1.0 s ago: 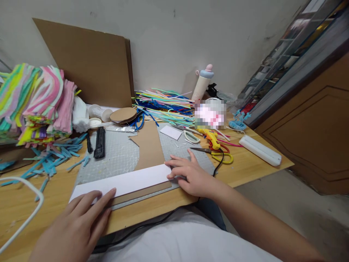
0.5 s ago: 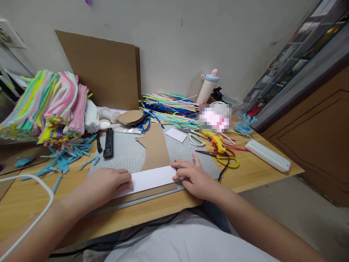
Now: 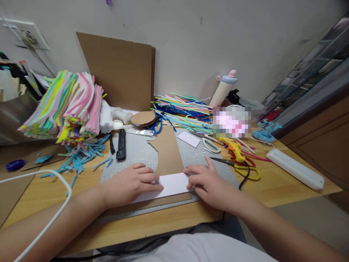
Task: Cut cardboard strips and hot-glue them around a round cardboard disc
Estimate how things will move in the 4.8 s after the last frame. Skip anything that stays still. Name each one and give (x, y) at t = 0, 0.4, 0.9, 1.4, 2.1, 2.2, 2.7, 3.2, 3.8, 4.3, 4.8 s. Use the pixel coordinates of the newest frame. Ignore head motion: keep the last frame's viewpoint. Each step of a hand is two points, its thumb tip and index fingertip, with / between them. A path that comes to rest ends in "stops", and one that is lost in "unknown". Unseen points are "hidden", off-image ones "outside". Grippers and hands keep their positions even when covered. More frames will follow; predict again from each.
black utility knife: (121, 145) (121, 146) (147, 148) (189, 181) (190, 182) (191, 183) (191, 184) (205, 168) (193, 170) (199, 185) (186, 196)
left hand: (150, 187)/(163, 190) (151, 190)/(164, 192) (152, 190)/(163, 192) (149, 186)/(163, 191) (149, 186)/(163, 191) (149, 187)/(163, 191) (150, 187)/(163, 193) (149, 189)/(163, 192) (150, 187)/(163, 192) (163, 190)/(159, 192) (165, 191)/(173, 191)
right hand: (198, 185)/(191, 193) (117, 144)/(122, 138) (144, 143)/(141, 153) (190, 194)/(182, 181) (191, 190)/(185, 184) (191, 191)/(185, 184) (191, 194)/(185, 186) (203, 170)/(194, 165) (194, 175)/(194, 179) (203, 192)/(194, 182) (198, 200)/(178, 197)

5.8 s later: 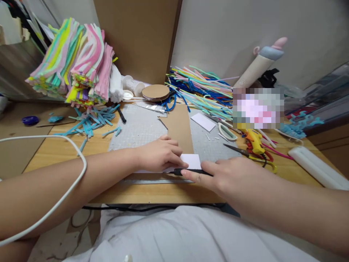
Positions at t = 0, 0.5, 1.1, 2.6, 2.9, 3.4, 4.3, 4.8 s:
white cardboard strip: (162, 164) (162, 165) (163, 165) (162, 165) (163, 165) (156, 166) stops
black utility knife: (195, 173) (202, 174) (212, 174) (239, 173) (211, 160) (202, 156) (136, 180) (136, 190)
left hand: (181, 169)/(186, 168) (183, 170)/(187, 169) (181, 167)/(187, 168) (181, 166)/(188, 169) (181, 167)/(187, 169) (155, 161)/(166, 167) (149, 168)/(160, 172) (150, 168)/(160, 173)
right hand: (217, 186)/(184, 173) (224, 180)/(193, 174) (237, 179)/(201, 174) (251, 179)/(228, 165) (209, 159)/(203, 161) (195, 152)/(192, 155) (153, 187)/(125, 182) (152, 195)/(131, 185)

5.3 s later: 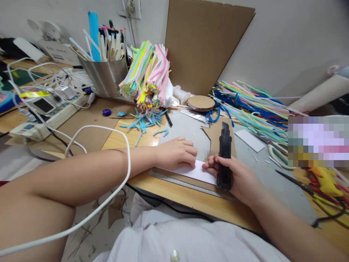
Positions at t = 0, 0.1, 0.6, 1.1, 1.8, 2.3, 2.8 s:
white cardboard strip: (194, 170) (192, 168) (191, 167) (190, 168) (190, 167) (199, 170) (202, 170)
black utility knife: (225, 157) (223, 157) (224, 157) (224, 157) (223, 157) (247, 153) (223, 188)
left hand: (193, 166)/(192, 169) (184, 162)/(182, 167) (160, 167)/(165, 164) (159, 166)/(165, 164) (178, 167)/(166, 164) (197, 172)/(205, 177) (201, 173)/(204, 177)
right hand: (215, 157)/(214, 162) (215, 157)/(214, 162) (214, 156)/(213, 162) (214, 157)/(214, 162) (212, 157)/(213, 162) (242, 151)/(236, 153) (235, 200)/(210, 188)

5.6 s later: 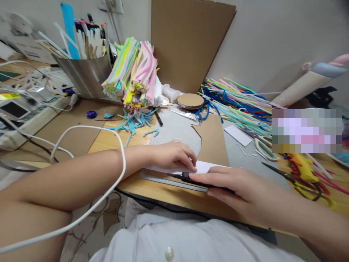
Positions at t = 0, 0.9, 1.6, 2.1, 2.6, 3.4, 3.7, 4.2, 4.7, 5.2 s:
black utility knife: (203, 182) (174, 177) (172, 176) (173, 177) (176, 177) (190, 181) (198, 182) (211, 186) (227, 189) (225, 174)
right hand: (209, 189)/(188, 180) (189, 187)/(164, 177) (183, 188)/(162, 178) (187, 190)/(162, 176) (194, 193)/(165, 176) (211, 196)/(181, 181) (218, 199)/(188, 183) (232, 200)/(201, 185) (248, 196)/(218, 186) (229, 180)/(228, 177)

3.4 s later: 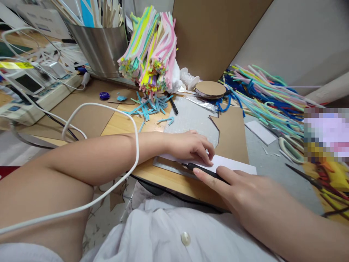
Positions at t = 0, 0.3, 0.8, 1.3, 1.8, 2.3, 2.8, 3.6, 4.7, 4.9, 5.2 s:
white cardboard strip: (206, 161) (206, 162) (206, 163) (209, 161) (221, 160) (230, 137) (236, 135) (247, 139) stops
black utility knife: (207, 173) (216, 175) (230, 180) (250, 185) (244, 170) (259, 158) (273, 157) (233, 196) (246, 167) (247, 167) (238, 170)
brown cardboard piece with curved cutout: (232, 146) (232, 146) (232, 146) (232, 146) (232, 146) (232, 146) (226, 161) (221, 160) (217, 161) (217, 160) (219, 155)
left hand: (206, 163)/(210, 171) (206, 164)/(211, 170) (207, 163)/(212, 171) (207, 163)/(212, 170) (204, 166)/(214, 169) (171, 159)/(173, 149) (185, 168)/(189, 164) (185, 167)/(190, 168) (185, 169)/(188, 153) (186, 171)/(187, 156) (191, 180)/(193, 157)
right hand: (230, 191)/(196, 172) (237, 195)/(205, 175) (253, 198)/(219, 178) (275, 196)/(239, 181) (249, 177)/(247, 174) (258, 162)/(261, 160) (266, 161)/(269, 160) (248, 193)/(241, 190) (244, 173)/(242, 173) (242, 170)/(241, 171) (236, 177)/(243, 178)

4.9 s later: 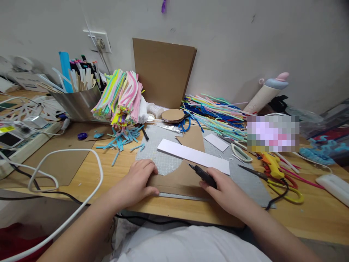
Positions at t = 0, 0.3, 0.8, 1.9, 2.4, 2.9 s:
black utility knife: (204, 177) (198, 181) (198, 200) (198, 198) (200, 195) (203, 190)
left hand: (157, 192)/(156, 178) (161, 200)/(161, 177) (163, 195)/(159, 186) (171, 211)/(177, 182) (149, 197)/(156, 178) (153, 185)/(158, 179)
right hand: (201, 181)/(202, 182) (198, 188)/(202, 188) (207, 194)/(208, 196) (208, 194)/(192, 186) (206, 193)/(195, 187) (210, 192)/(197, 182)

